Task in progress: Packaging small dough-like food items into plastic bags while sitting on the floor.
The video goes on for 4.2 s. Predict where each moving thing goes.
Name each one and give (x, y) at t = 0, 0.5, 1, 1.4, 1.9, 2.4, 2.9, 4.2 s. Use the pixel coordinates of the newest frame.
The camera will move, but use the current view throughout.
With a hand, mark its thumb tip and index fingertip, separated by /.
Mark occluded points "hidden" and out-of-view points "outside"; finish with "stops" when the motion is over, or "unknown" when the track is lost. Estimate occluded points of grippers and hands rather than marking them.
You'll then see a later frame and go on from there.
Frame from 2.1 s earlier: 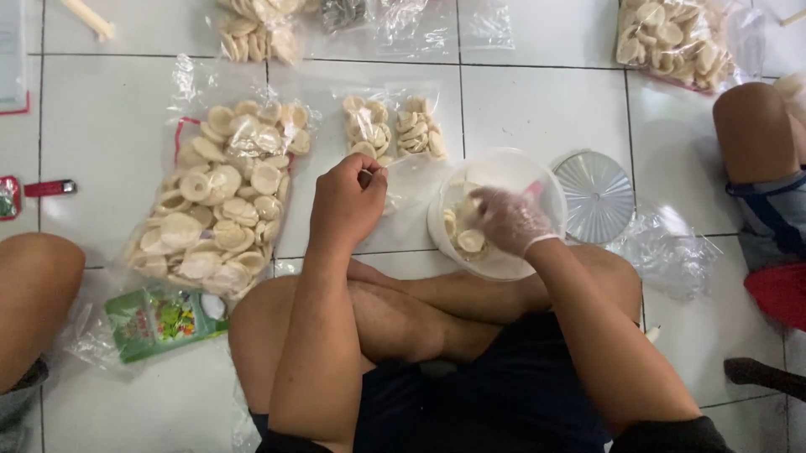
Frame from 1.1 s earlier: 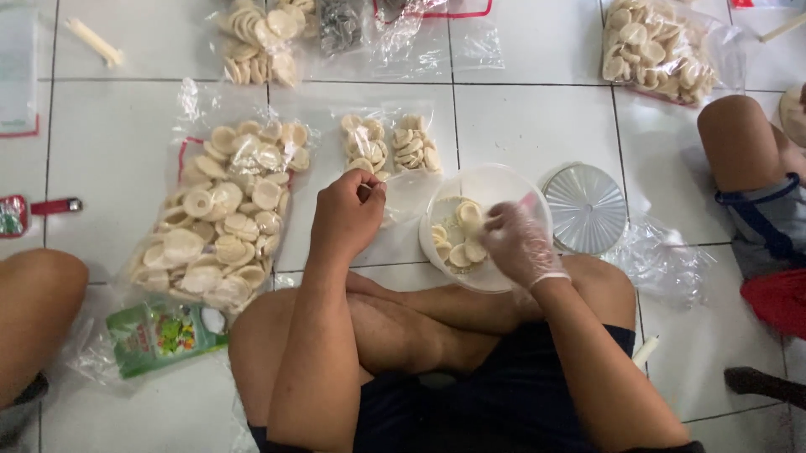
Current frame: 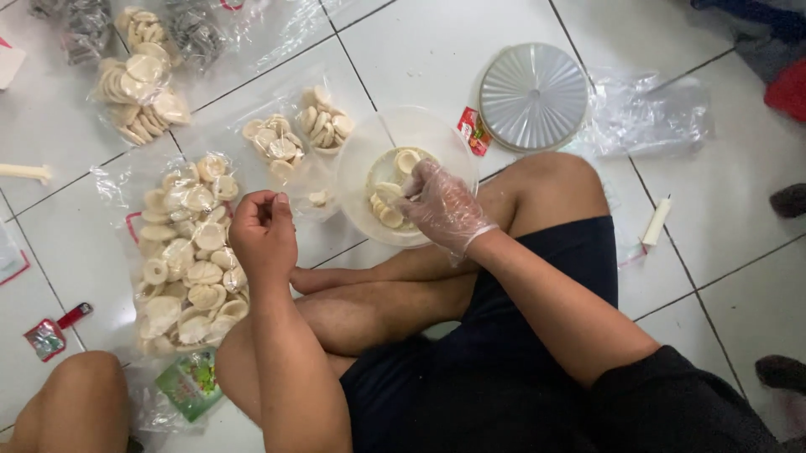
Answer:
small clear plastic bag: (311, 196) (311, 194) (307, 202) (307, 205) (300, 211) (299, 211) (295, 213) (290, 219)
bunch of pale dough discs: (392, 193) (396, 196) (364, 196) (328, 197) hidden hidden hidden hidden
left hand: (281, 202)/(283, 203) (284, 204)/(284, 208) (278, 207)/(280, 212) (280, 211)/(280, 214) (268, 212)/(273, 218) (263, 213)/(267, 219) (258, 211)/(263, 219) (254, 216)/(260, 224)
right hand: (401, 208)/(415, 193) (404, 206)/(419, 189) (411, 215)/(412, 205) (344, 208)/(366, 196) (367, 171)/(366, 163) (392, 222)/(395, 220) (385, 229)/(389, 222) (396, 158)/(394, 156)

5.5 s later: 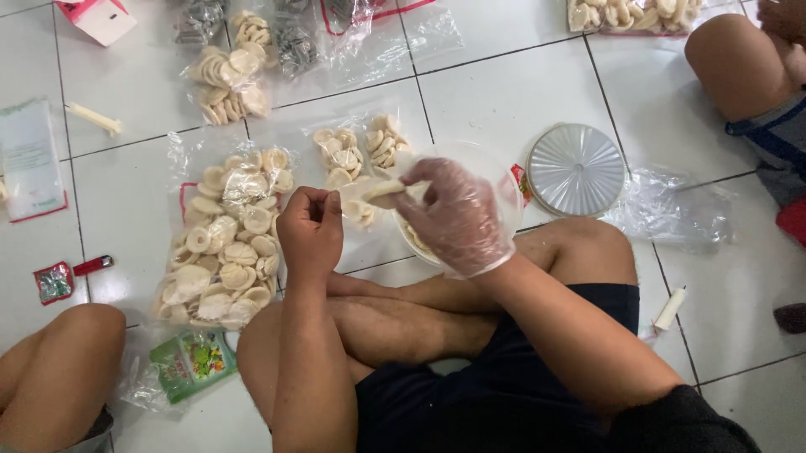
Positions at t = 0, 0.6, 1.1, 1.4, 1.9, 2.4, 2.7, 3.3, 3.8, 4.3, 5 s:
small clear plastic bag: (360, 206) (358, 209) (360, 211) (358, 210) (358, 209) (394, 221) (351, 226) (316, 203) (339, 228) (364, 226) (379, 231)
round translucent plastic tub: (457, 205) (457, 205) (457, 205) (457, 205) (461, 209) (459, 196) (439, 172) (422, 146) (416, 191) (442, 223) (450, 249)
left hand: (333, 198)/(336, 206) (330, 196)/(332, 206) (332, 199)/(336, 207) (332, 201)/(335, 208) (328, 211)/(328, 213) (342, 205)/(339, 211) (290, 201)/(291, 205) (286, 212)/(293, 215) (315, 220)/(319, 225) (343, 219)/(344, 226) (362, 225)/(359, 232)
right hand: (392, 195)/(401, 178) (446, 200)/(449, 191) (439, 236)/(435, 231) (449, 241)/(448, 231) (470, 239)/(472, 222) (463, 214)/(470, 210) (449, 181)/(457, 176) (458, 160)/(462, 156) (459, 210)/(470, 212) (463, 250)/(458, 224) (427, 261)/(423, 236)

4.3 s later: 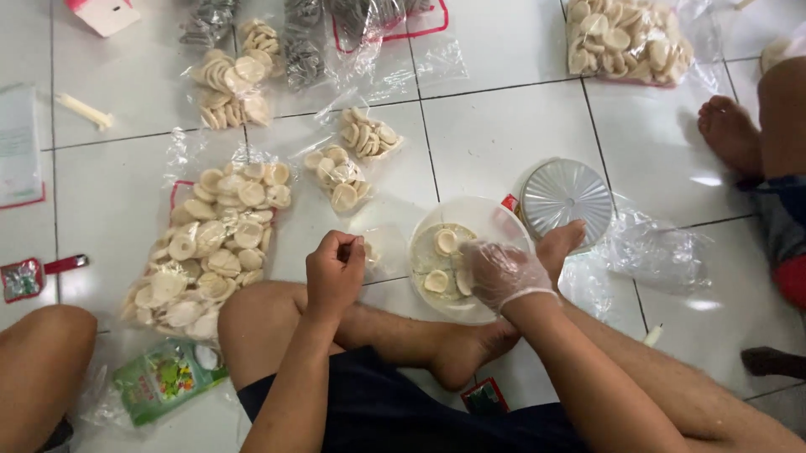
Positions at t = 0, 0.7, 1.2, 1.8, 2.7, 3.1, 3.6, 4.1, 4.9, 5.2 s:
small clear plastic bag: (380, 249) (397, 256) (380, 262) (381, 274) (386, 290) (384, 282) (373, 269) (378, 275) stops
round translucent plastic tub: (470, 257) (479, 275) stops
left hand: (359, 240)/(359, 248) (380, 249)/(376, 256) (369, 266)/(368, 269) (366, 268)/(366, 269) (351, 276)/(353, 282) (351, 272)/(352, 277) stops
right hand: (475, 280)/(469, 253) (434, 288)/(430, 260) (444, 263)/(440, 241) (404, 293)/(409, 238) (417, 275)/(421, 233) (416, 265)/(417, 235) (462, 253)/(465, 238) (452, 245)/(450, 235) (432, 272)/(440, 248) (438, 268)/(445, 243)

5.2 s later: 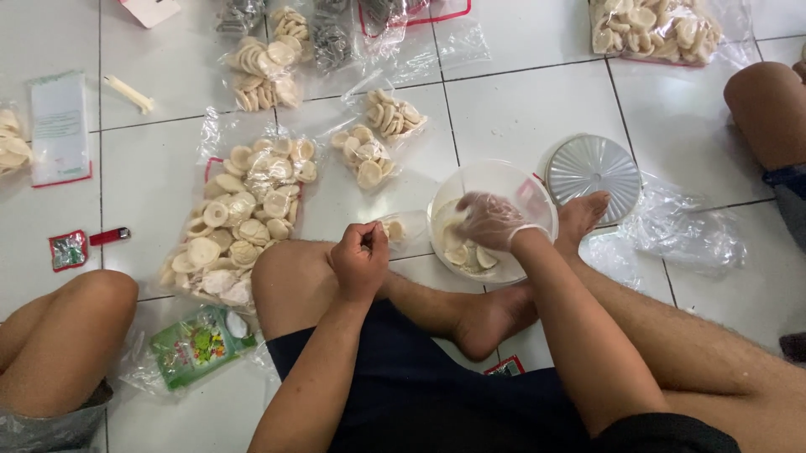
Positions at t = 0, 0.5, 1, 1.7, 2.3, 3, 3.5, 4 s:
bunch of pale dough discs: hidden hidden (460, 211) (400, 225) hidden hidden hidden hidden
right hand: (459, 229)/(465, 209) (463, 233)/(462, 210) (464, 207)/(470, 196) (411, 237)/(415, 224) (467, 216)/(464, 199) (476, 241)/(469, 232) (463, 239)/(461, 240) (461, 235)/(465, 220)

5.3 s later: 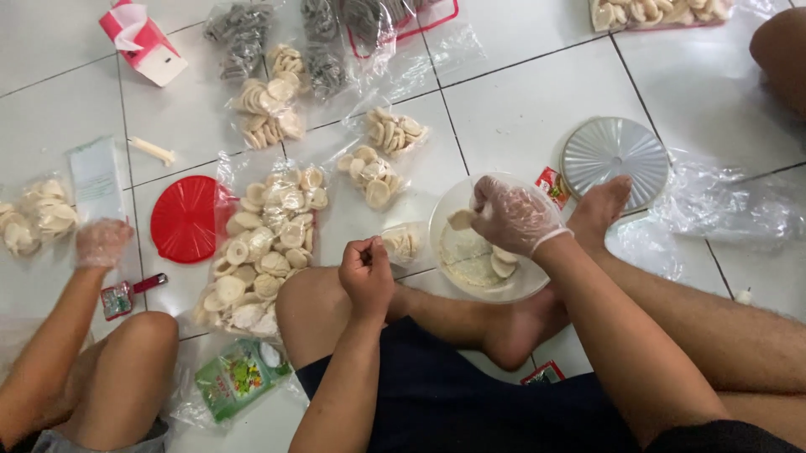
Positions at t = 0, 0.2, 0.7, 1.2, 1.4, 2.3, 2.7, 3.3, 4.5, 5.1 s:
bunch of pale dough discs: (462, 220) (430, 216) (396, 237) (397, 242) hidden hidden hidden hidden hidden hidden
left hand: (378, 240)/(380, 248) (378, 238)/(380, 246) (375, 240)/(379, 247) (375, 244)/(377, 250) (375, 245)/(378, 251) (379, 240)/(381, 247) (375, 240)/(379, 247) (412, 278)/(386, 233) (397, 256)/(386, 222) (395, 260)/(395, 234)
right hand: (471, 224)/(483, 206) (442, 223)/(459, 210) (418, 238)/(424, 242) (427, 252)/(427, 241) (428, 251)/(422, 240) (428, 252)/(428, 245) (423, 249)/(427, 241) (403, 246)/(413, 176) (419, 244)/(405, 216) (412, 242)/(405, 214)

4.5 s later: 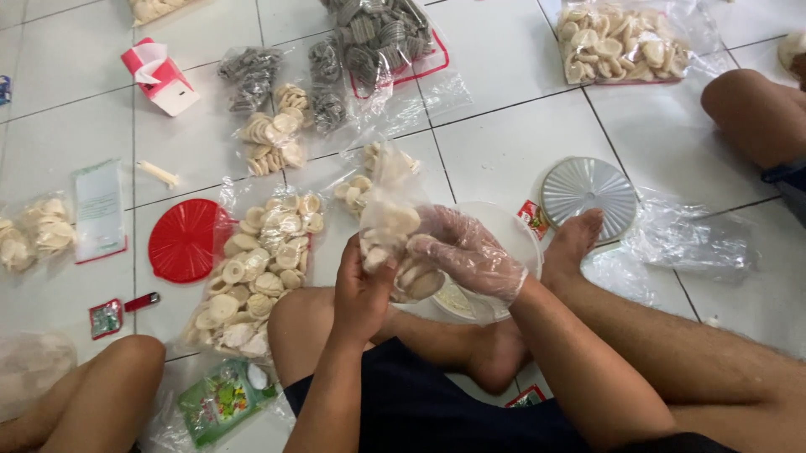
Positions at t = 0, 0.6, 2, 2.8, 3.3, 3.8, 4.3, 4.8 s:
small clear plastic bag: (398, 239) (404, 249) (384, 255) (373, 244) (374, 242) (368, 242) stops
left hand: (396, 263)/(386, 232) (393, 267)/(394, 243) (396, 288)/(358, 252) (395, 269)/(335, 238) (395, 267)/(335, 237) (393, 261)/(330, 235) stops
right hand: (418, 250)/(405, 226) (412, 247)/(406, 223) (418, 266)/(423, 255) (469, 249)/(463, 235) (495, 291)/(481, 270) (459, 269)/(461, 263) (463, 269)/(457, 252) (454, 272)/(447, 252)

